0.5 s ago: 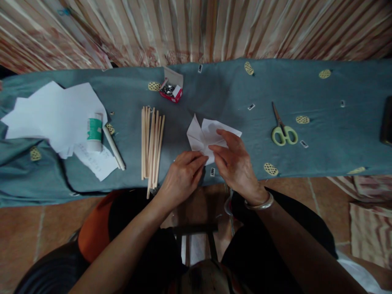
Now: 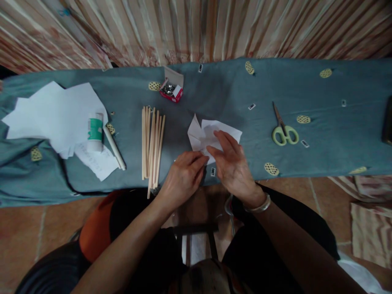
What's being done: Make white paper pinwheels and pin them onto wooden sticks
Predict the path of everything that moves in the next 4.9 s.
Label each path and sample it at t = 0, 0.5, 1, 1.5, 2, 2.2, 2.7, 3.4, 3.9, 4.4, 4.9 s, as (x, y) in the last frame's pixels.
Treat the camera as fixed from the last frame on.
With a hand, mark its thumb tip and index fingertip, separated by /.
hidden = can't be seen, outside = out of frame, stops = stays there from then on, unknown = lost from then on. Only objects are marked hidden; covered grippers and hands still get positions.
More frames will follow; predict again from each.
left hand: (203, 166)/(210, 160) (206, 168)/(209, 160) (205, 167)/(210, 158) (206, 167)/(209, 161) (206, 167)/(207, 165) (205, 167)/(208, 164) (197, 162)/(203, 157) (212, 172)/(214, 168) (206, 174)/(210, 171) (208, 177)/(213, 171) (209, 179)/(221, 168)
right hand: (217, 157)/(201, 148) (214, 157)/(196, 147) (217, 156)/(201, 148) (216, 156)/(203, 150) (209, 157)/(195, 151) (211, 156)/(197, 151) (238, 142)/(234, 125) (244, 151)/(232, 143) (234, 164)/(229, 162) (223, 154)/(222, 156) (219, 156)/(216, 156)

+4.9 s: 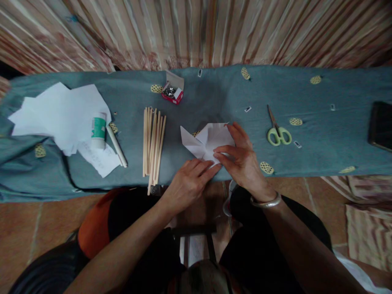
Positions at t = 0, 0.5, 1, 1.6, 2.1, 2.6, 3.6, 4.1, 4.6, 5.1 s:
left hand: (207, 176)/(219, 166) (207, 176)/(218, 167) (208, 176)/(219, 167) (208, 174)/(214, 166) (208, 174)/(215, 167) (209, 176)/(214, 167) (208, 173)/(213, 163) stops
right hand: (217, 154)/(214, 154) (223, 153)/(221, 154) (217, 152)/(217, 156) (216, 152)/(215, 155) (215, 153)/(209, 154) (213, 154)/(203, 152) (214, 159)/(201, 151) (215, 157)/(200, 150) (230, 146)/(228, 127) (227, 143)/(221, 142)

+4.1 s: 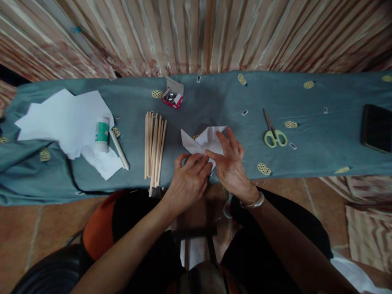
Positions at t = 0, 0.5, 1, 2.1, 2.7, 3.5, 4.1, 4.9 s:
left hand: (206, 175)/(212, 165) (207, 176)/(212, 163) (206, 174)/(212, 163) (207, 174)/(214, 164) (213, 176)/(216, 163) (210, 166)/(214, 163) stops
right hand: (215, 159)/(200, 152) (228, 149)/(226, 130) (226, 145)/(220, 144) (219, 154)/(214, 152) (219, 153)/(213, 153) (218, 154)/(213, 153) (210, 147)/(219, 131) (215, 149)/(208, 139)

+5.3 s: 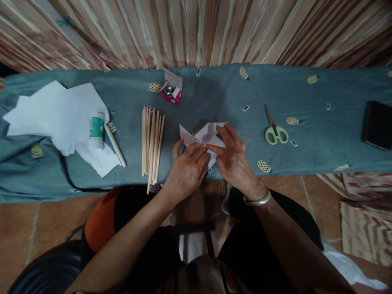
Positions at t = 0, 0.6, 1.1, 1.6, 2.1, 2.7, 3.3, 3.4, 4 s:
left hand: (207, 162)/(212, 158) (198, 159)/(205, 149) (181, 157)/(186, 147) (197, 156)/(208, 144) (201, 155)/(212, 143) (201, 157)/(213, 147) (203, 159)/(214, 148) (203, 160)/(214, 148) (200, 158)/(212, 147)

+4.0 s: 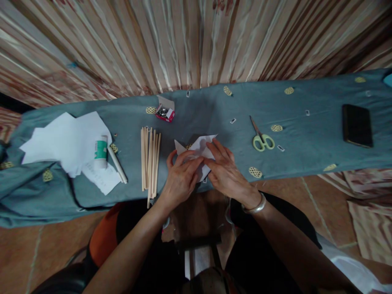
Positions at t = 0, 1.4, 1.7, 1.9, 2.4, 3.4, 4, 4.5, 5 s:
white paper pinwheel: (202, 158) (197, 156) (196, 157) (196, 158) (194, 158) (183, 163) (179, 163) (174, 161) (162, 156)
left hand: (195, 170)/(205, 159) (184, 163)/(180, 152) (185, 159)/(185, 152) (186, 159)/(185, 152) (185, 158)/(189, 153) (186, 165)/(183, 153) (182, 165)/(181, 157) (176, 163)/(172, 151) (161, 158)/(157, 150)
right hand: (213, 171)/(199, 161) (208, 164)/(198, 160) (208, 164)/(196, 161) (207, 165)/(195, 161) (205, 167)/(194, 160) (185, 192)/(184, 163) (181, 194)/(179, 165) (183, 187)/(180, 157) (202, 140)/(200, 131)

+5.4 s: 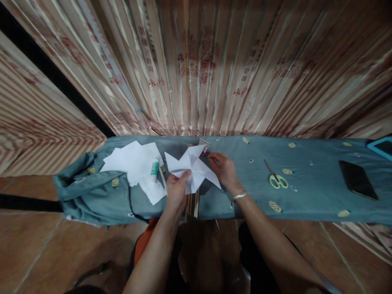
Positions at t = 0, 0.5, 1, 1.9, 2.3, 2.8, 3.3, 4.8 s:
white paper pinwheel: (191, 169) (193, 173) (196, 176) (200, 177) (200, 176) (189, 174) (206, 172) (207, 179)
red thumbtack box: (204, 148) (201, 146) (196, 152) (195, 152) (195, 154) (197, 150) stops
small metal thumbtack: hidden hidden hidden hidden hidden (216, 160) (233, 177) (231, 180)
left hand: (192, 169)/(187, 167) (194, 173)/(192, 170) (198, 177)/(196, 174) (200, 177)/(199, 175) (200, 177)/(199, 174) (191, 174)/(187, 171) (209, 173)/(202, 172) (211, 180)/(204, 176)
right hand: (210, 159)/(206, 158) (204, 151)/(202, 151) (198, 153)/(198, 154) (193, 152)/(194, 148) (194, 149)/(194, 148) (217, 157)/(216, 161) (236, 174)/(234, 175) (231, 182)/(227, 182)

